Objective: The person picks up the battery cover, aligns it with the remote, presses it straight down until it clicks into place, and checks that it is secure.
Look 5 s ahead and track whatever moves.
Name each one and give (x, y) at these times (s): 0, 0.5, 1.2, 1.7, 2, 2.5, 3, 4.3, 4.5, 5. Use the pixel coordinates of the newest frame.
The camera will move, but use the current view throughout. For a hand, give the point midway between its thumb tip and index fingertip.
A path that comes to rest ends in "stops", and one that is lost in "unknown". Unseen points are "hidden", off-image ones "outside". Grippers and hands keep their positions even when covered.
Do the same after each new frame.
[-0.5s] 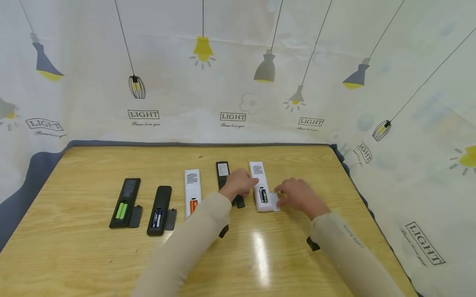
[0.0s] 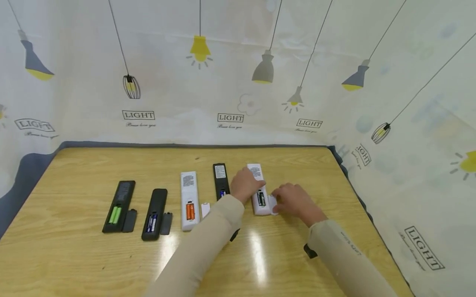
white battery cover: (273, 205) (275, 205) (276, 205) (277, 199) (270, 202) (260, 206) (259, 208) stops
right hand: (271, 201) (276, 199) (278, 197) (279, 190) (272, 193) (263, 196) (261, 200) (263, 198) stops

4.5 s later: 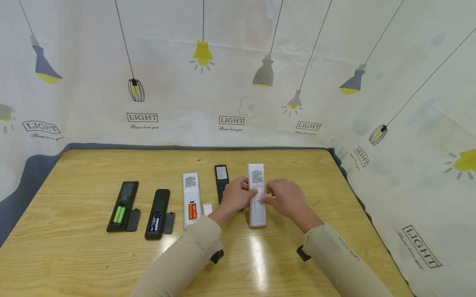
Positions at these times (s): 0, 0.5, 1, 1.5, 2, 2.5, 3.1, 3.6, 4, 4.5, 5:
white remote with black batteries: (257, 195) (257, 194) (257, 195) (257, 195) (259, 197) (263, 200) (264, 202) stops
left hand: (255, 185) (254, 185) (255, 186) (255, 185) (256, 186) (260, 191) (260, 191) (257, 191) (242, 177) (221, 172) (224, 177)
right hand: (264, 196) (262, 196) (261, 195) (261, 196) (263, 198) (275, 193) (275, 190) (272, 189) (262, 190) (244, 192) (237, 194)

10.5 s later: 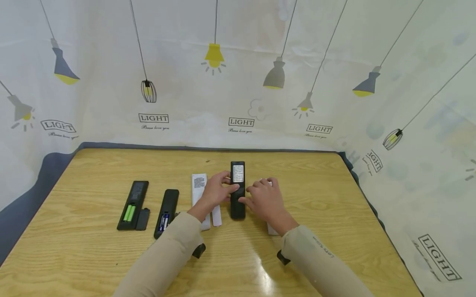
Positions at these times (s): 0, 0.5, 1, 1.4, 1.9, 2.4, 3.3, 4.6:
black remote with white label: (237, 190) (238, 190) (238, 191) (238, 191) (238, 191) (237, 191) (247, 201) (248, 205)
left hand: (238, 180) (238, 180) (238, 180) (238, 180) (238, 180) (238, 180) (247, 190) (242, 188)
right hand: (244, 193) (244, 193) (243, 194) (243, 196) (243, 195) (244, 197) (258, 192) (260, 194)

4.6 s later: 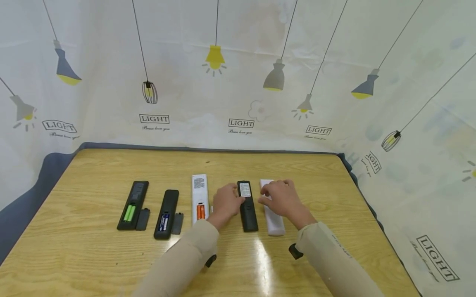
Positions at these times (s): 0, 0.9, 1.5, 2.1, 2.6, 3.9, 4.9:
white remote with orange batteries: (200, 202) (200, 202) (201, 202) (201, 202) (201, 202) (223, 194) (225, 194)
white battery cover: (216, 217) (216, 217) (216, 216) (217, 218) (220, 216) (239, 206) (228, 206)
left hand: (241, 189) (199, 175) (203, 186) (202, 186) (203, 187) (225, 178) (227, 177)
right hand: (259, 195) (226, 200) (217, 207) (217, 210) (220, 205) (239, 196) (228, 195)

